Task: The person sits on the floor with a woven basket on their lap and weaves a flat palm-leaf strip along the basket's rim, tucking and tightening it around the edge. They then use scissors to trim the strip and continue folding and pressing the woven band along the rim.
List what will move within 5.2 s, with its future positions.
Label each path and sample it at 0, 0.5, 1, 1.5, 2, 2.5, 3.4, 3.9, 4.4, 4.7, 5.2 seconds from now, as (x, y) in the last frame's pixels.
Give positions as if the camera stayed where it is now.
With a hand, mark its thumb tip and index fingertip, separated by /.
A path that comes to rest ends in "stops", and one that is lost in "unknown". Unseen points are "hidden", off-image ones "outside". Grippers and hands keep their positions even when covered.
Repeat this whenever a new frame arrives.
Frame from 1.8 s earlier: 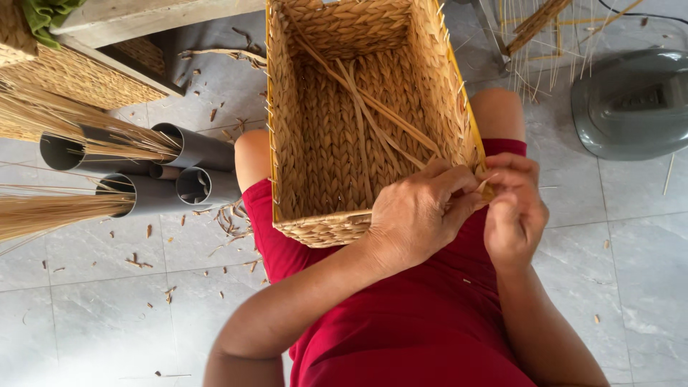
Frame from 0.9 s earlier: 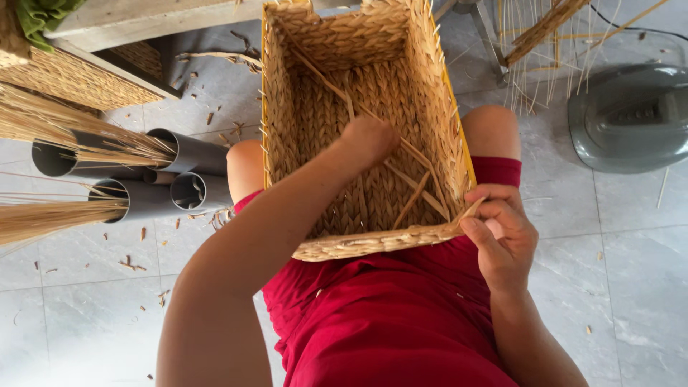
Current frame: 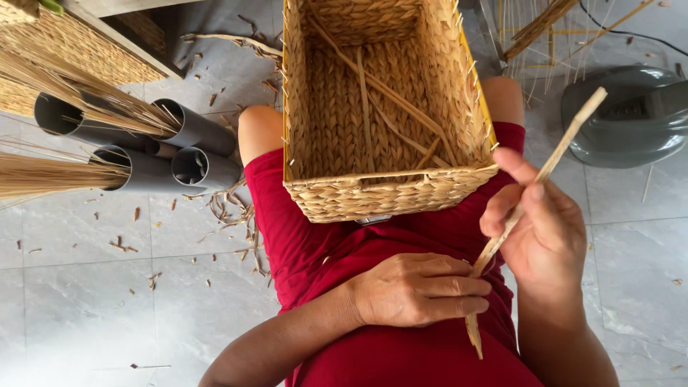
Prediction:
rectangular woven basket: (382, 108) (382, 108) (371, 120) (368, 122) (364, 121) (362, 121) (359, 119) (354, 119) (349, 120) stops
flat palm-leaf strip: (516, 215) (628, 255) (668, 276) (674, 285) outside (641, 263) (575, 125) (606, 171) (590, 164) (570, 168) (567, 173)
left hand: (454, 311)/(484, 300) (443, 250)/(476, 234) (463, 201)/(487, 187) (469, 192)/(471, 179) (466, 195)/(470, 188) (471, 187)/(458, 184) (469, 185)/(453, 184) (462, 187)/(448, 185) (458, 206)/(444, 195) (453, 208)/(444, 189) (447, 205)/(441, 183)
right hand: (537, 185)/(502, 161) (617, 188)/(599, 175) (524, 199)/(529, 191) (502, 196)/(508, 188) (480, 182)/(494, 181) (531, 232)/(520, 208) (503, 30)/(496, 45) (498, 99)/(488, 110) (487, 90)/(472, 101) (475, 95)/(460, 108) (469, 97)/(454, 114)

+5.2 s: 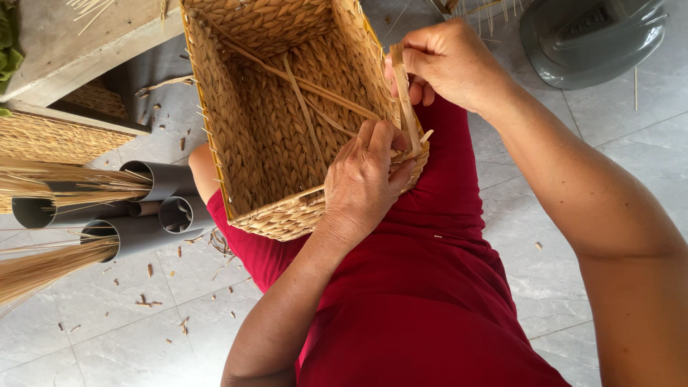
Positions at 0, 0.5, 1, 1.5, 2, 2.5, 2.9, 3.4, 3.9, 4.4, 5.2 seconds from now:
flat palm-leaf strip: (403, 95) (396, 103) (406, 112) (542, 206) (437, 206) (547, 196) (546, 183) (430, 42) (423, 56) (418, 69) (410, 86)
left hand: (409, 163)/(393, 144) (407, 169)/(394, 145) (409, 145)/(395, 148) (410, 148)/(397, 155) (408, 147)/(396, 154) (407, 162)/(409, 145) (406, 161)/(405, 148) (410, 159)/(405, 147) (411, 158)/(399, 149) (407, 161)/(393, 150) (405, 165)/(387, 139)
right hand: (397, 52)/(390, 73) (390, 65)/(382, 85) (442, 124)/(435, 121) (626, 217)/(604, 231) (427, 183)/(412, 184) (514, 194)/(488, 189) (533, 178)/(510, 173) outside unknown

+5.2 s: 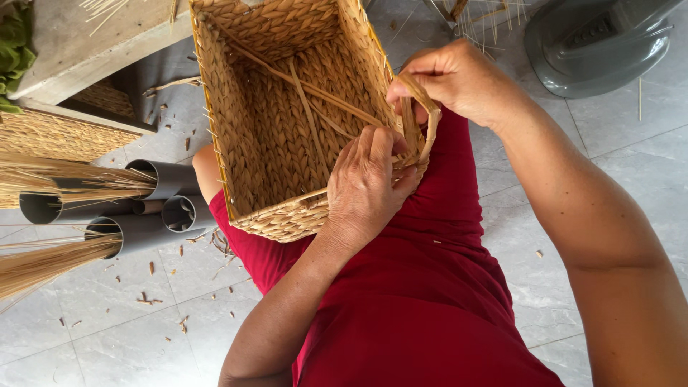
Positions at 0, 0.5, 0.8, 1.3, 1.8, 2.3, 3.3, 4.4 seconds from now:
rectangular woven basket: (304, 115) (304, 115) (304, 118) (306, 116) (308, 115) (306, 114) (208, 126) (295, 83)
flat palm-leaf strip: (419, 95) (413, 115) (409, 117) (475, 248) (515, 181) (547, 144) (267, 30) (216, 84)
left hand: (413, 171)/(396, 146) (432, 157)/(410, 154) (424, 150)/(406, 155) (423, 149)/(406, 156) (419, 153)/(404, 153) (396, 174)/(411, 154) (206, 198)/(198, 204) (243, 183)/(232, 184)
right hand: (394, 93)/(392, 101) (461, 110)/(461, 100) (425, 174)/(436, 163) (470, 203)/(467, 179) (465, 187)/(457, 191) (537, 163)/(513, 183) (265, 54)/(270, 71) (222, 100)/(229, 105)

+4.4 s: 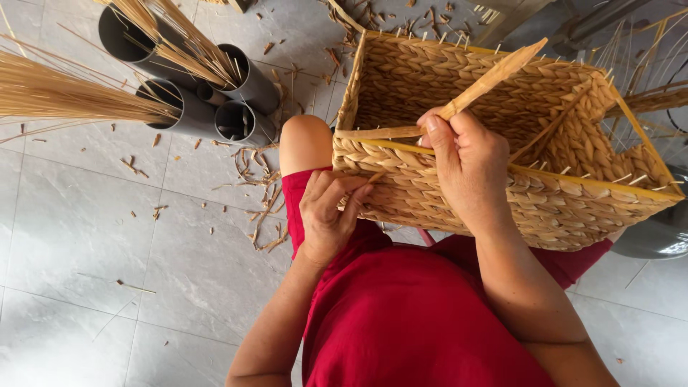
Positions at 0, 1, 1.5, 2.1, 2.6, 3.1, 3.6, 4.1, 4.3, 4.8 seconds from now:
rectangular woven basket: (500, 145) (473, 153) (455, 131) (480, 150) (489, 151) (489, 159) (488, 162) stops
flat palm-leaf strip: (451, 110) (456, 136) (450, 99) (458, 121) (435, 182) stops
yellow-handled scissors: hidden outside outside (606, 5) (579, 273) (438, 254) (440, 252) (449, 245) stops
left hand: (366, 186)/(359, 182) (332, 151)/(334, 141) (325, 150)/(328, 142) (318, 147)/(319, 138) (363, 204)/(349, 191) (369, 209)/(359, 205) (372, 218)/(363, 212) (377, 223)/(366, 218) (376, 224)/(365, 219) (385, 229)/(376, 225)
right hand: (430, 117)/(425, 120) outside outside (603, 15)/(599, 32) (574, 310)/(545, 239) (447, 281)/(421, 244) (442, 262)/(421, 243) (451, 263)/(443, 230) (452, 267)/(444, 230) (458, 257)/(440, 239)

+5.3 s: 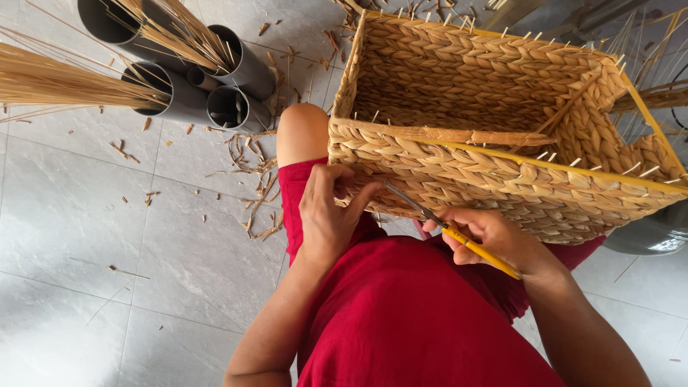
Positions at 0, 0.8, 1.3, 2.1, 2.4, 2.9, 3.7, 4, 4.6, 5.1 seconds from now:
rectangular woven basket: (497, 129) (494, 132) (492, 132) (479, 144) (483, 144) (476, 128) (478, 119) (504, 117) (496, 127) (504, 123)
flat palm-leaf strip: (451, 135) (451, 135) (451, 135) (488, 137) (490, 142) (481, 127) (466, 96) (465, 110) (417, 141) (382, 80)
yellow-handled scissors: (449, 231) (418, 219) (397, 227) (487, 316) (478, 296) (620, 180) outside outside outside hidden
left hand: (369, 183)/(346, 176) (342, 177)/(337, 174) (320, 181)/(317, 181) (298, 138)/(292, 117) (300, 131)/(297, 114) (316, 128)/(312, 122) (331, 134)/(328, 129) (350, 131)/(347, 130) (354, 154)/(356, 139) (362, 152)/(354, 135)
right hand: (454, 259)/(430, 228) (419, 243)/(393, 221) (394, 247)/(380, 237) (510, 343)/(480, 287) (497, 333)/(474, 275) (677, 179)/(627, 155) outside outside (456, 135)/(436, 126) (393, 73)/(387, 64)

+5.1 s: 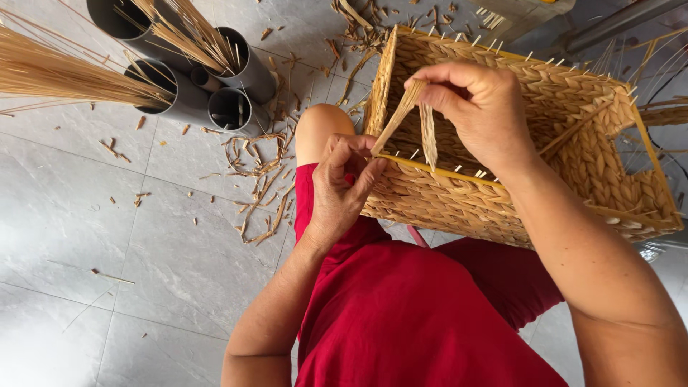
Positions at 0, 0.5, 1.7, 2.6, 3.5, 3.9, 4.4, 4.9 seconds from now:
flat palm-leaf strip: (415, 95) (409, 103) (401, 112) (395, 116) (399, 119) (403, 125) (402, 129) (380, 121)
left hand: (383, 161)/(376, 145) (382, 163)/(376, 147) (380, 162)/(367, 149) (381, 169)/(364, 166) (375, 188)/(382, 170) (375, 191)/(381, 172) (376, 184)/(373, 175) (372, 173)/(364, 175)
right hand: (420, 87)/(416, 79) (409, 78)/(410, 70) (409, 83)/(405, 84) (393, 119)/(384, 120) (383, 142)/(381, 138) (383, 148)/(381, 143) (381, 161)/(379, 155) (383, 148)/(385, 146)

